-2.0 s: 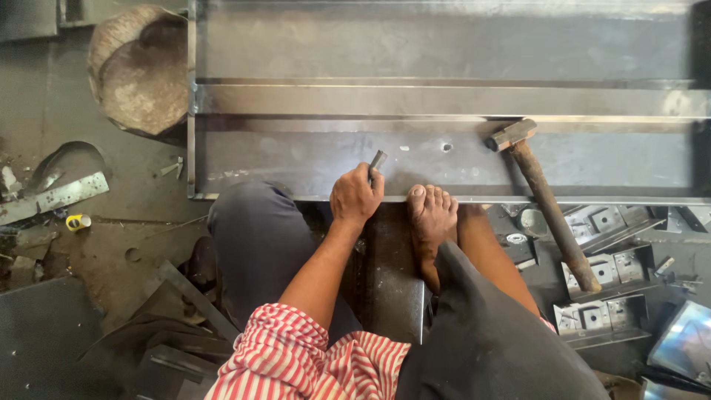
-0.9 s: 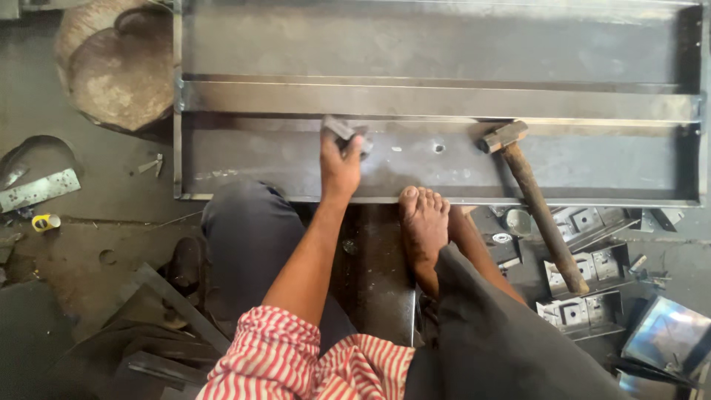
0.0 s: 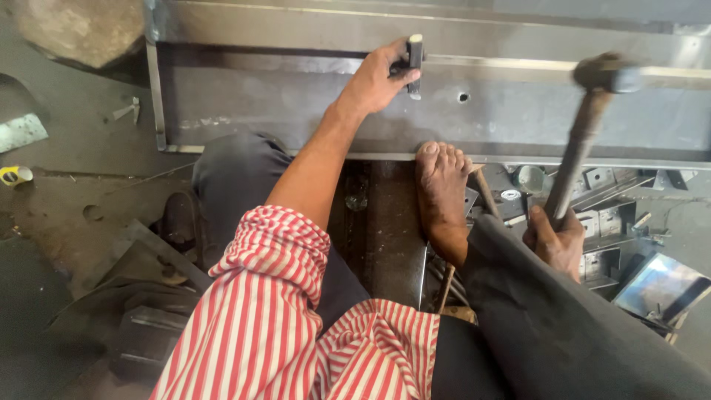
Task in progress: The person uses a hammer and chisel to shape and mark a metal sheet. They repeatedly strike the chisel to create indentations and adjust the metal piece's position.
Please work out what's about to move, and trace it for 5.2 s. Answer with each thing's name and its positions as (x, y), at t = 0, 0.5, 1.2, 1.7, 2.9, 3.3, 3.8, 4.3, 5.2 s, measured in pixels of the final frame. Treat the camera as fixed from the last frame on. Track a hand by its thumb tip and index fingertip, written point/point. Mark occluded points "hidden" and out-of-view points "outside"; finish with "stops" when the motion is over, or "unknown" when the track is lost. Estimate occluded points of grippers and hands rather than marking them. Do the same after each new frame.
steel chisel: (414, 64) (423, 65) (427, 68) (427, 67) (422, 49) (424, 64) (426, 62) (414, 66) (421, 71)
large wooden-handled sledge hammer: (581, 139) (590, 116) (657, 125) hidden (562, 116) (539, 113) (511, 110) (561, 122) hidden
right hand: (536, 208)/(539, 217) (477, 174)/(479, 168) (476, 178)/(480, 171) (429, 154)/(434, 153) (571, 195)/(575, 208) (440, 147)/(443, 146) (500, 163)/(512, 170) (548, 197)/(549, 207) (435, 151)/(436, 150)

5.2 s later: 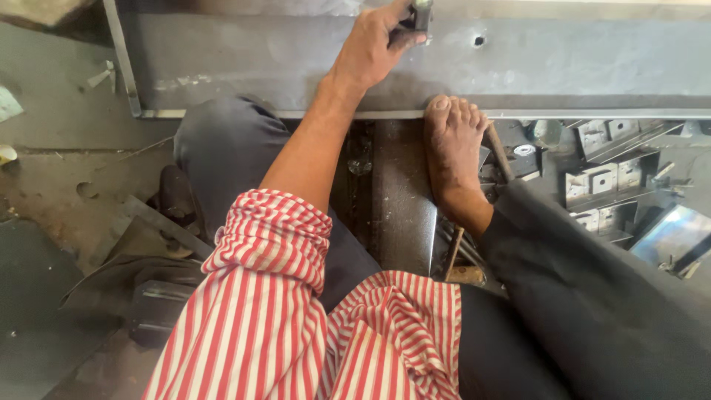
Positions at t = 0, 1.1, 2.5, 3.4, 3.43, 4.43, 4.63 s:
steel chisel: (421, 19) (416, 16) (430, 16) (402, 22) (393, 13) (413, 34) (411, 31)
large wooden-handled sledge hammer: hidden (597, 69) (534, 72) (551, 70) (571, 70) (537, 74) (531, 75)
left hand: (424, 34)/(415, 17) (426, 32)/(420, 17) (429, 33)/(418, 21) (415, 17)/(403, 7) (411, 12)/(399, 4) (425, 32)/(411, 22) unknown

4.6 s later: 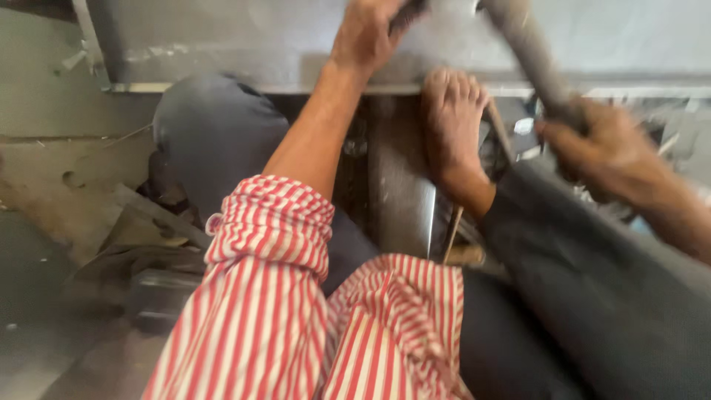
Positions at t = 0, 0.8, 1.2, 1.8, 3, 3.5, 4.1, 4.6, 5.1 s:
steel chisel: (407, 10) outside outside outside outside outside outside outside (454, 25)
large wooden-handled sledge hammer: (531, 53) (589, 54) (608, 58) hidden (544, 39) (554, 4) (621, 5) outside (592, 41)
right hand: (433, 95)/(436, 81) (435, 102)/(435, 90) (438, 98)/(439, 85) (435, 90)/(436, 79) (548, 110)/(570, 116) (529, 71)/(537, 84) (573, 77)/(577, 81) (611, 111)/(614, 114) (562, 121)/(575, 127)

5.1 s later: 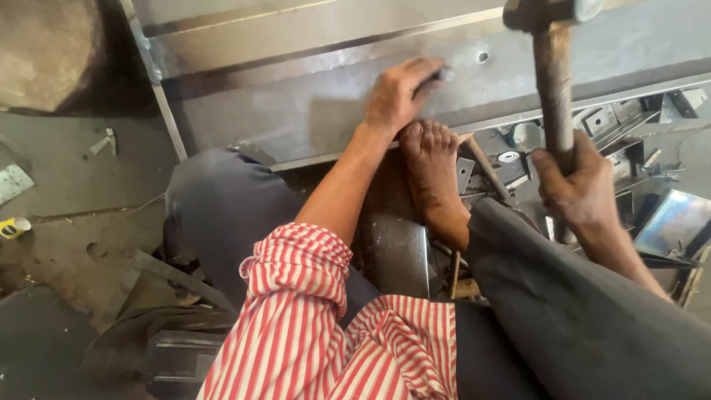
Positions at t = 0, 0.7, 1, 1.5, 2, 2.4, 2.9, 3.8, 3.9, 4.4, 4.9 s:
steel chisel: (437, 78) (413, 110) (353, 104) hidden hidden hidden hidden hidden hidden (332, 78) (346, 94)
large wooden-handled sledge hammer: (554, 89) (514, 110) (493, 98) (576, 10) (626, 34) (675, 57) outside (516, 0) (487, 26) (486, 88) (503, 55)
long ribbed sheet-metal panel: (444, 28) (480, 23) (459, 24) outside outside outside outside outside outside outside outside
dark flat metal plate: hidden hidden hidden (318, 92) (310, 66) (310, 57) (347, 66) (388, 104) (388, 114) (419, 123) (419, 123)
left hand: (446, 78)/(445, 60) (424, 111)/(423, 103) (363, 92)/(359, 86) (285, 141)/(274, 155) (288, 106)/(280, 117) (298, 117)/(305, 110) (334, 149)/(337, 138) (391, 142)/(371, 142) (394, 138)/(366, 138) (348, 75)/(331, 91) (355, 85)/(338, 103)
right hand: (537, 156)/(550, 161) (517, 150)/(534, 137) (493, 146)/(511, 135) (474, 141)/(489, 123) (442, 195)/(434, 170) (516, 58)/(540, 38) outside (496, 70)/(531, 68) (483, 94)/(512, 88) (483, 124)/(501, 105) (507, 86)/(525, 63)

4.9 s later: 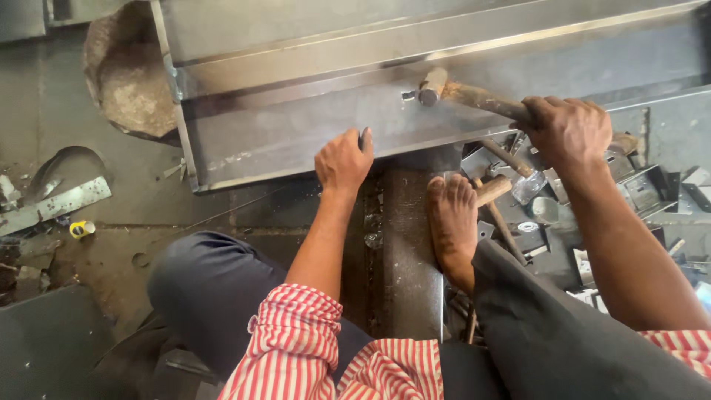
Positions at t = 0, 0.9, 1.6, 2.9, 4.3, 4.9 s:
steel chisel: (362, 139) (375, 169) (344, 167) hidden hidden hidden
large wooden-handled sledge hammer: (494, 104) (512, 125) stops
long ribbed sheet-metal panel: (450, 50) (447, 57) (398, 67) (370, 92) stops
short flat steel bar: hidden hidden hidden (439, 252) (439, 252) (467, 236)
left hand: (369, 131)/(355, 146) (398, 178)/(370, 165) (368, 170)/(340, 163) (364, 143)/(349, 135) (381, 205)/(367, 202) (372, 207)/(367, 211)
right hand: (508, 131)/(524, 111) (438, 208)/(427, 180) (459, 262)/(460, 259) (464, 272)/(468, 272) (410, 280)/(437, 274) (443, 267)/(447, 258)

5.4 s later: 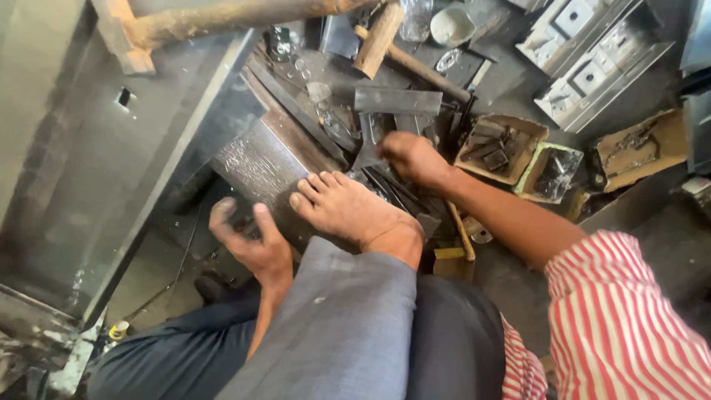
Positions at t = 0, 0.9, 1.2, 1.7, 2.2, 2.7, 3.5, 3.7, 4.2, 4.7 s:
steel chisel: hidden (296, 145) (284, 160) (270, 199) (268, 169) (259, 149) (257, 154) (246, 145) (258, 161) (249, 159)
small wooden-handled hammer: (455, 220) (455, 220) (426, 153) (360, 245) (307, 180) (272, 135) (275, 177) (278, 109) (290, 160) (287, 150)
left hand: (264, 205)/(235, 198) (297, 164)/(283, 139) (280, 184)/(268, 164) (275, 205)/(271, 195) (265, 173)/(270, 168) (260, 163)/(264, 158) (249, 159)/(259, 161) (256, 159)/(254, 162) (254, 167)/(236, 160) (259, 166)/(248, 171)
right hand: (390, 162)/(380, 156) (401, 168)/(403, 159) (421, 162)/(431, 148) (327, 209)/(318, 201) (391, 152)/(394, 137) (376, 132)/(380, 126) (368, 140)/(376, 120) (381, 117)/(393, 114) (377, 142)/(378, 124) (372, 133)/(368, 118)

